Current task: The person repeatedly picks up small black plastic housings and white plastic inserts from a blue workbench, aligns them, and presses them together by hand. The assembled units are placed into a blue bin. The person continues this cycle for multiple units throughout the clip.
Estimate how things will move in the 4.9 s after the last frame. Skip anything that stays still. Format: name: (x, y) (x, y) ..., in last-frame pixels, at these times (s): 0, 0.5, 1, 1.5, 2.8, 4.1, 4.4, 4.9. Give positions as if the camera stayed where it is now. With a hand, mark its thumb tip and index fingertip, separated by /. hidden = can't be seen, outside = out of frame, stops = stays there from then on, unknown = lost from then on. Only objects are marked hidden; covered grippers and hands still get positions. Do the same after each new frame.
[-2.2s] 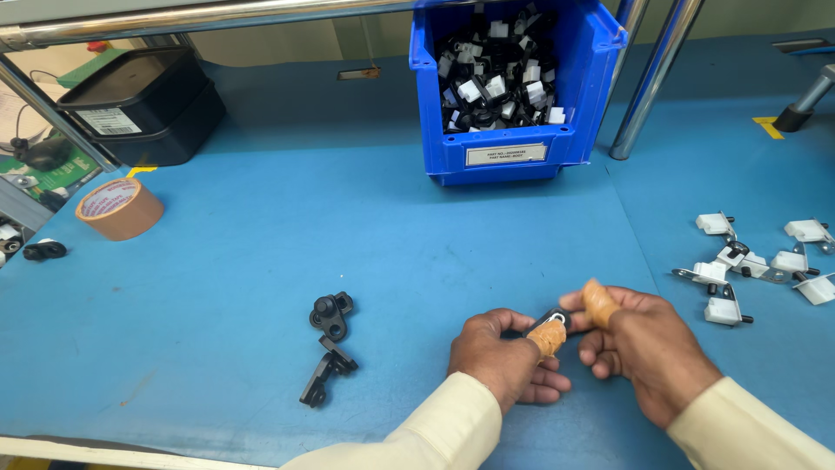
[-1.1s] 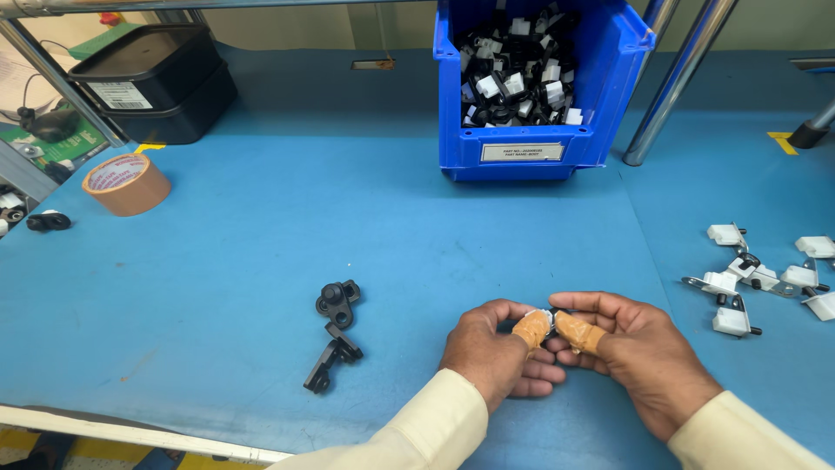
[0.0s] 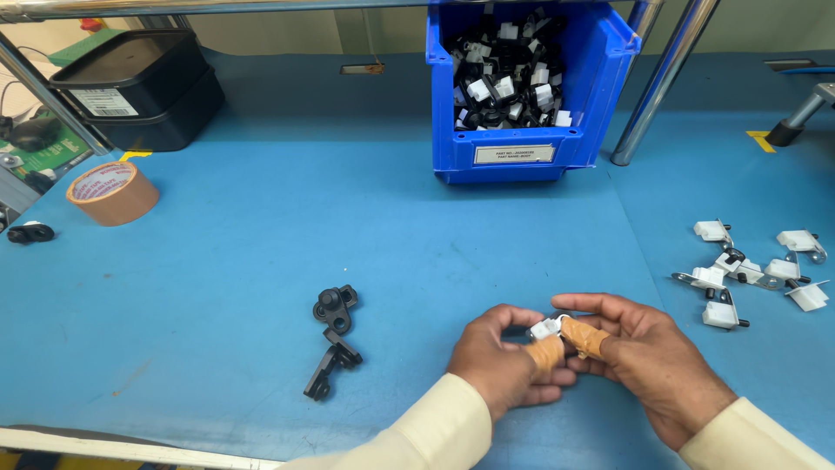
black and white assembled switch: (549, 329) (541, 293) hidden hidden hidden hidden hidden hidden
black plastic housing: (320, 377) (320, 377) (320, 377) (322, 369) (483, 382) (532, 324) (532, 320) hidden
white plastic insert with metal tab: hidden hidden hidden hidden (615, 285) (551, 319) (549, 318) (545, 316)
left hand: (549, 345)/(535, 319) (524, 342)/(511, 311) (273, 316)/(266, 303) (342, 380)/(320, 371) (463, 377)/(470, 340) (526, 336)/(514, 324) (526, 343)/(514, 323) (523, 343)/(511, 338)
right hand: (576, 329)/(562, 307) (568, 271)/(546, 263) (675, 247)/(678, 232) (682, 255)/(689, 233) (609, 300)/(607, 267) (551, 333)/(551, 298) stops

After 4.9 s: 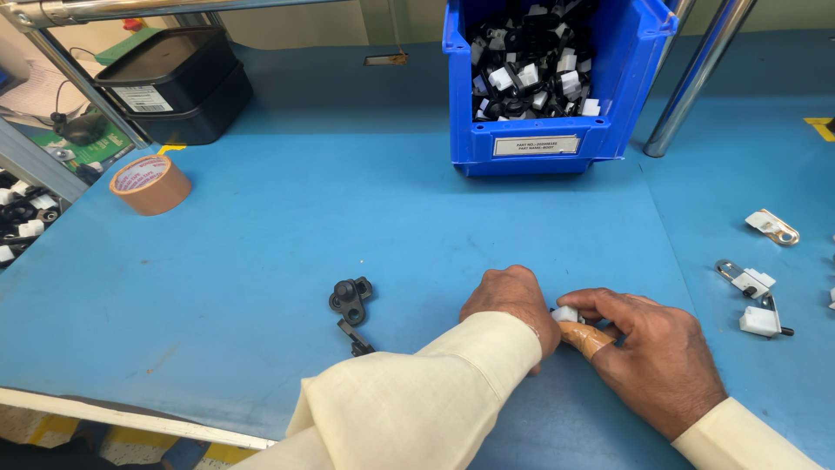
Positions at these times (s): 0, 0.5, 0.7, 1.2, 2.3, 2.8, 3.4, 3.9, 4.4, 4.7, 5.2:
black plastic housing: hidden hidden hidden (540, 320) (559, 336) (550, 321) (542, 324) (555, 328) (544, 324) (539, 316) (547, 326)
white plastic insert with metal tab: (565, 315) (562, 322) (559, 317) (553, 313) (555, 304) (560, 305) (543, 320) (552, 326) (542, 319) (541, 317) (549, 328)
left hand: (541, 341)/(529, 336) (530, 317)/(531, 332) (531, 328)/(532, 337) (541, 347)/(535, 344) (535, 333)/(544, 340) (556, 340)/(545, 308) (555, 337)/(530, 306) (566, 347)/(551, 312) (559, 335)/(547, 302) (556, 329)/(540, 307) (545, 342)/(536, 319)
right hand: (565, 330)/(567, 296) (563, 331)/(552, 305) (555, 330)/(554, 309) (562, 322)/(546, 302) (563, 316)/(555, 295) (574, 308)/(559, 296) (578, 297)/(562, 310) (585, 324)/(565, 320) (581, 349)/(568, 328) (588, 330)/(565, 320) (579, 315)/(568, 314)

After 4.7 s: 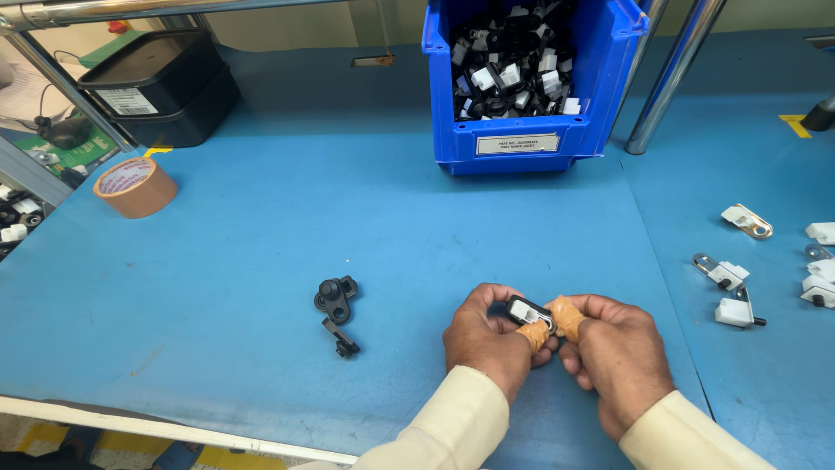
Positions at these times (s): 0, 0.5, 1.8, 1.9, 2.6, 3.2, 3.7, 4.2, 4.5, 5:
black plastic housing: (524, 312) (532, 321) (533, 287) (532, 287) (540, 297) (547, 306) (537, 296) (523, 288) (524, 286) (530, 285)
white plastic insert with metal tab: (526, 313) (534, 324) (534, 288) (533, 289) (540, 300) (549, 309) (540, 298) (525, 291) stops
left hand: (540, 325)/(524, 303) (530, 337)/(521, 315) (528, 318)/(531, 294) (531, 314)/(532, 294) (537, 320)/(532, 306) (543, 341)/(531, 310) (531, 324)/(528, 305) (526, 313)/(522, 301) (517, 316)/(526, 300) (528, 316)/(527, 300)
right hand: (572, 325)/(549, 315) (563, 310)/(553, 310) (566, 295)/(544, 291) (569, 297)/(545, 289) (568, 277)/(552, 286) (575, 265)/(562, 286) (572, 292)/(558, 286) (552, 289)/(537, 288) (560, 312)/(544, 288) (550, 275)/(531, 273)

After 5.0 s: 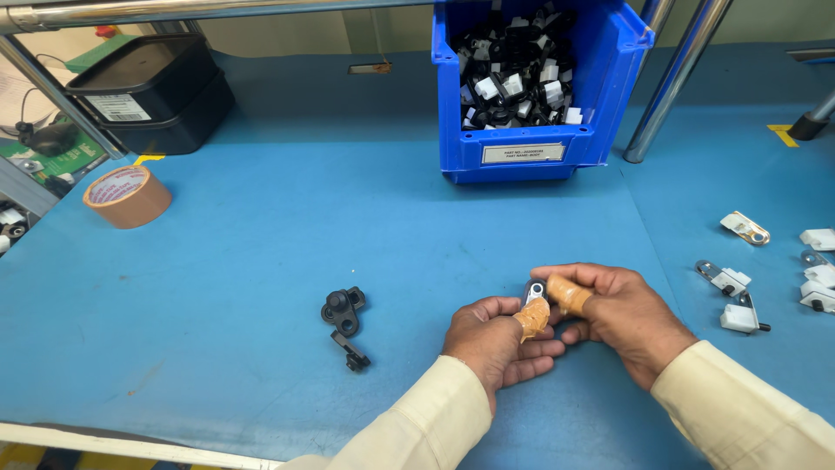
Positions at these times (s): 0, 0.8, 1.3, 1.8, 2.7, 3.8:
black plastic housing: (535, 294) (540, 112) hidden hidden hidden hidden
white plastic insert with metal tab: (535, 295) (539, 110) hidden hidden hidden hidden
black plastic housing: (341, 311) (341, 311) (341, 311) (328, 285) (459, 329) (554, 338)
white plastic insert with metal tab: (740, 319) hidden hidden (735, 312) (799, 347) (559, 307)
left hand: (534, 325)/(532, 308) (491, 316)/(487, 307) (319, 315)/(310, 299) (343, 292)/(335, 261) (444, 329)/(451, 307) (537, 326)/(520, 307)
right hand: (554, 284)/(534, 281) (579, 148)/(572, 139) (590, 303)/(581, 300) (736, 295)/(745, 276) (760, 324)/(773, 301) (561, 322)/(560, 301)

